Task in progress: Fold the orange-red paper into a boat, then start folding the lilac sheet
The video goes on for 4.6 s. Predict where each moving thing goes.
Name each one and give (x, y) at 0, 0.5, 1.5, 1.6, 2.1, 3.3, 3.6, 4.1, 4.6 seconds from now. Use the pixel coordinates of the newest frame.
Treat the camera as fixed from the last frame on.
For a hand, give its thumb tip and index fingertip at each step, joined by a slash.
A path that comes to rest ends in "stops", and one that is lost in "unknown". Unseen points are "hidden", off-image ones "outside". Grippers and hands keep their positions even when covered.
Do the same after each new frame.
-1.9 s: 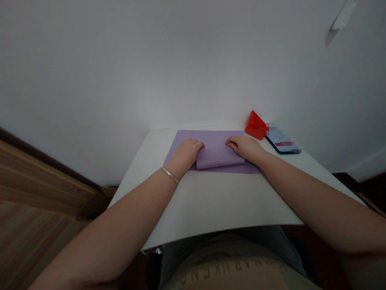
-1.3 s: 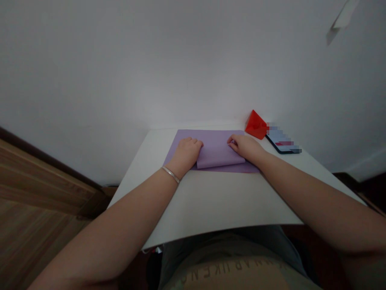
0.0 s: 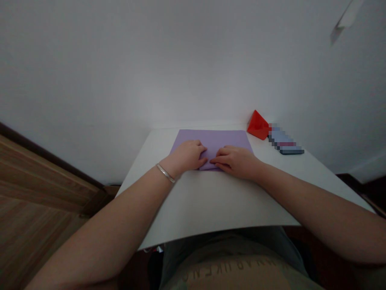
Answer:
lilac folding paper: (216, 156) (217, 157) (217, 158) (218, 158) (222, 157) (219, 150) (218, 146) (222, 142) (221, 142)
left hand: (206, 159)/(205, 152) (204, 167)/(207, 154) (202, 170)/(206, 152) (202, 170)/(205, 152) (201, 171)/(205, 151) (212, 159)/(210, 163) (214, 156)/(211, 159) (209, 148)/(206, 150) (209, 148)/(208, 149)
right hand: (216, 164)/(211, 164) (217, 169)/(212, 168) (219, 173)/(214, 174) (225, 171)/(222, 174) (248, 164)/(252, 166) (228, 156)/(227, 157) (222, 154)/(220, 156) (241, 145)/(238, 146) (236, 146)/(230, 143)

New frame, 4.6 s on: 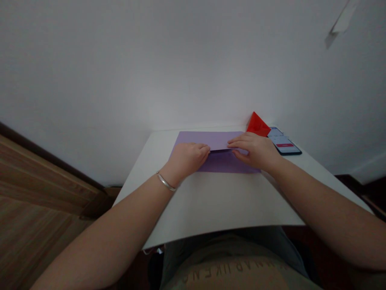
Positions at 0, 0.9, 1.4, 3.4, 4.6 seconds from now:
left hand: (208, 152)/(207, 152) (202, 154)/(202, 154) (197, 150)/(196, 153) unknown
right hand: (233, 150)/(228, 147) (232, 148)/(226, 146) (241, 140)/(236, 139) (235, 143)/(244, 117) (241, 137)/(243, 119)

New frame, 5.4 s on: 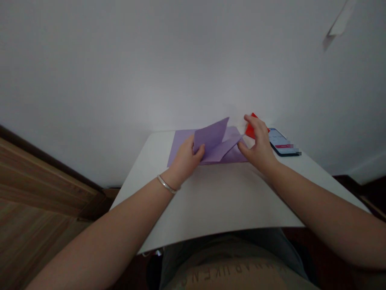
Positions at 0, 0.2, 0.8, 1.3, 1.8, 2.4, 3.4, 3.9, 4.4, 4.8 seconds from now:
lilac folding paper: (216, 144) (214, 146) (215, 153) (212, 152) (214, 153) (216, 154) (218, 161) stops
left hand: (205, 146)/(205, 138) (203, 145)/(202, 137) (206, 152)/(208, 145) (202, 150)/(206, 142) (203, 146)/(200, 141) (199, 147)/(198, 133) (210, 168)/(216, 166) (214, 172)/(213, 163) (213, 175)/(216, 161) (213, 175)/(217, 163)
right hand: (238, 143)/(239, 121) (232, 156)/(219, 154) (241, 159)/(233, 163) (236, 172)/(218, 167) (228, 172)/(222, 172) (230, 168)/(227, 168) (226, 159)/(232, 161) (223, 159)/(231, 161) stops

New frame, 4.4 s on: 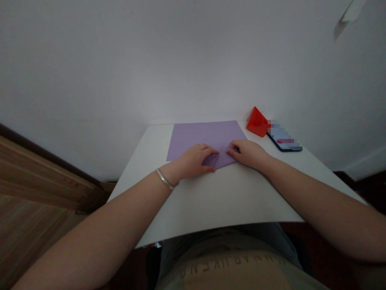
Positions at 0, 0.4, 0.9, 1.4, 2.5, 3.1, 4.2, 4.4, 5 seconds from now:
left hand: (214, 170)/(218, 155) (214, 170)/(219, 158) (213, 169)/(219, 158) (211, 164)/(217, 161) (212, 161)/(219, 155) (212, 172)/(217, 156) (209, 169)/(216, 152) (209, 169)/(219, 156) (213, 162)/(217, 155)
right hand: (228, 151)/(232, 153) (227, 151)/(232, 153) (227, 151)/(232, 152) (227, 152)/(232, 151) (227, 151)/(232, 151) (229, 161)/(228, 159) (228, 155)/(233, 157) (228, 154)/(232, 155) (227, 151)/(231, 153)

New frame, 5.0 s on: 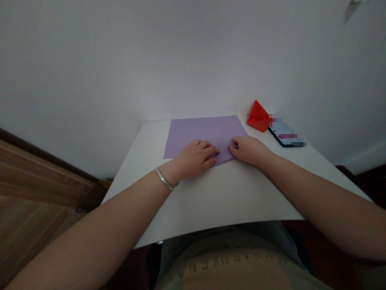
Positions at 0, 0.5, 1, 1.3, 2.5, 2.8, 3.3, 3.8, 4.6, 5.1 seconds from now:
left hand: (215, 159)/(219, 152) (216, 160)/(220, 149) (216, 161)/(220, 149) (216, 161)/(216, 148) (215, 166)/(223, 151) (215, 166)/(223, 151) (215, 165)/(223, 152) (215, 162)/(224, 153) (217, 160)/(224, 155) (218, 160)/(229, 157)
right hand: (229, 147)/(233, 150) (230, 146)/(233, 149) (224, 153)/(222, 152) (225, 152)/(220, 150) (220, 161)/(223, 149) (229, 159)/(229, 148) (226, 153)/(229, 146) (226, 155)/(229, 147) (227, 153)/(231, 145) (232, 158)/(234, 145)

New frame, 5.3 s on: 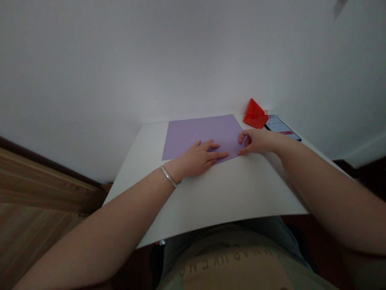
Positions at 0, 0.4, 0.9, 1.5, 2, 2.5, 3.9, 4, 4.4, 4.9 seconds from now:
lilac folding paper: (224, 150) (223, 149) (224, 150) (222, 154) (222, 149) (217, 145) (213, 142) (213, 141) (211, 138) (213, 136)
left hand: (216, 158)/(227, 155) (216, 159)/(227, 154) (218, 161)/(227, 156) (218, 161)/(222, 150) (219, 161)/(222, 149) (215, 150)/(216, 146) (207, 144)/(206, 147) (205, 143)/(204, 145) (196, 142)/(196, 143) (201, 146)/(200, 141)
right hand: (238, 155)/(240, 144) (230, 155)/(240, 145) (244, 153)/(252, 148) (234, 156)/(228, 157) (230, 147)/(229, 148) (224, 147)/(222, 149) (221, 146)/(221, 150) (224, 145)/(222, 148) (229, 145)/(225, 146) (232, 139)/(229, 140)

